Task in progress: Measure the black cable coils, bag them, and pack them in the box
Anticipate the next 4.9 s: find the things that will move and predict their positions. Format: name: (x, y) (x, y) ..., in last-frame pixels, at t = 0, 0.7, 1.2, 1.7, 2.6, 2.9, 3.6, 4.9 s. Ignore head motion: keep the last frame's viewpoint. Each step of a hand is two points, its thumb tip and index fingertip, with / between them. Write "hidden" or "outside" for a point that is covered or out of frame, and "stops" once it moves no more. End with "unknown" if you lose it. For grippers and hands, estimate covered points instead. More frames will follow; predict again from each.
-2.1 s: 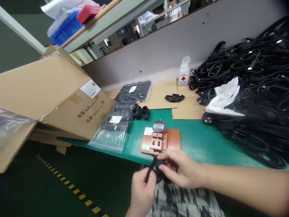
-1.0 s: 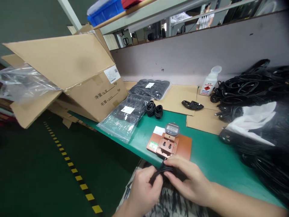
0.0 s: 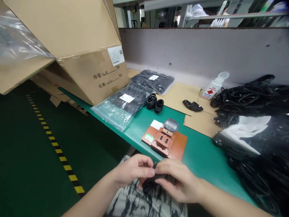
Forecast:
black cable coil: (153, 180) (153, 179) (150, 182) (156, 167) (160, 159) stops
left hand: (156, 172)/(152, 172) (156, 169)/(153, 170) (154, 171)/(150, 176) (160, 155)/(154, 162) (163, 147)/(160, 156) (164, 146)/(152, 149) (163, 146)/(147, 147) (164, 146)/(147, 147)
right hand: (160, 184)/(154, 176) (162, 182)/(158, 176) (159, 184)/(154, 178) (157, 171)/(163, 173) (162, 163)/(174, 173) stops

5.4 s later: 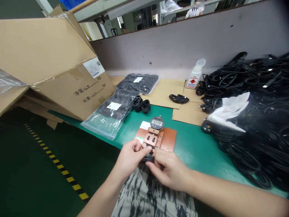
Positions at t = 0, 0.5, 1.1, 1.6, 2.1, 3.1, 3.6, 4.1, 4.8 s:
black cable coil: (149, 159) (147, 164) (142, 163) (143, 168) (145, 177) (140, 198) (138, 187) (144, 186) (148, 193)
left hand: (150, 147)/(134, 152) (146, 153)/(140, 159) (145, 166)/(146, 157) (147, 166)/(150, 164) (154, 192)/(152, 178) outside/(146, 171) (140, 203)/(142, 173) (146, 197)/(147, 172) (145, 189)/(151, 187)
right hand: (151, 164)/(162, 170) (149, 170)/(161, 173) (151, 168)/(154, 166) (151, 164)/(152, 165) (153, 173)/(150, 173) (140, 187)/(133, 171) (141, 194)/(141, 186) (146, 185)/(144, 186) (150, 190)/(147, 193)

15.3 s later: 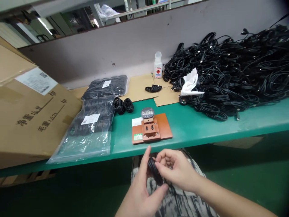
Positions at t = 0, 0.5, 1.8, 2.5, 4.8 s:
black cable coil: (155, 171) (148, 169) (155, 166) (126, 104) (126, 104)
left hand: (164, 181)/(148, 148) (151, 164)/(152, 160) (155, 177)/(150, 163) (130, 120)/(128, 119) unknown
right hand: (153, 168)/(156, 166) (156, 165)/(155, 159) (160, 159)/(160, 160) (176, 125)/(175, 127) unknown

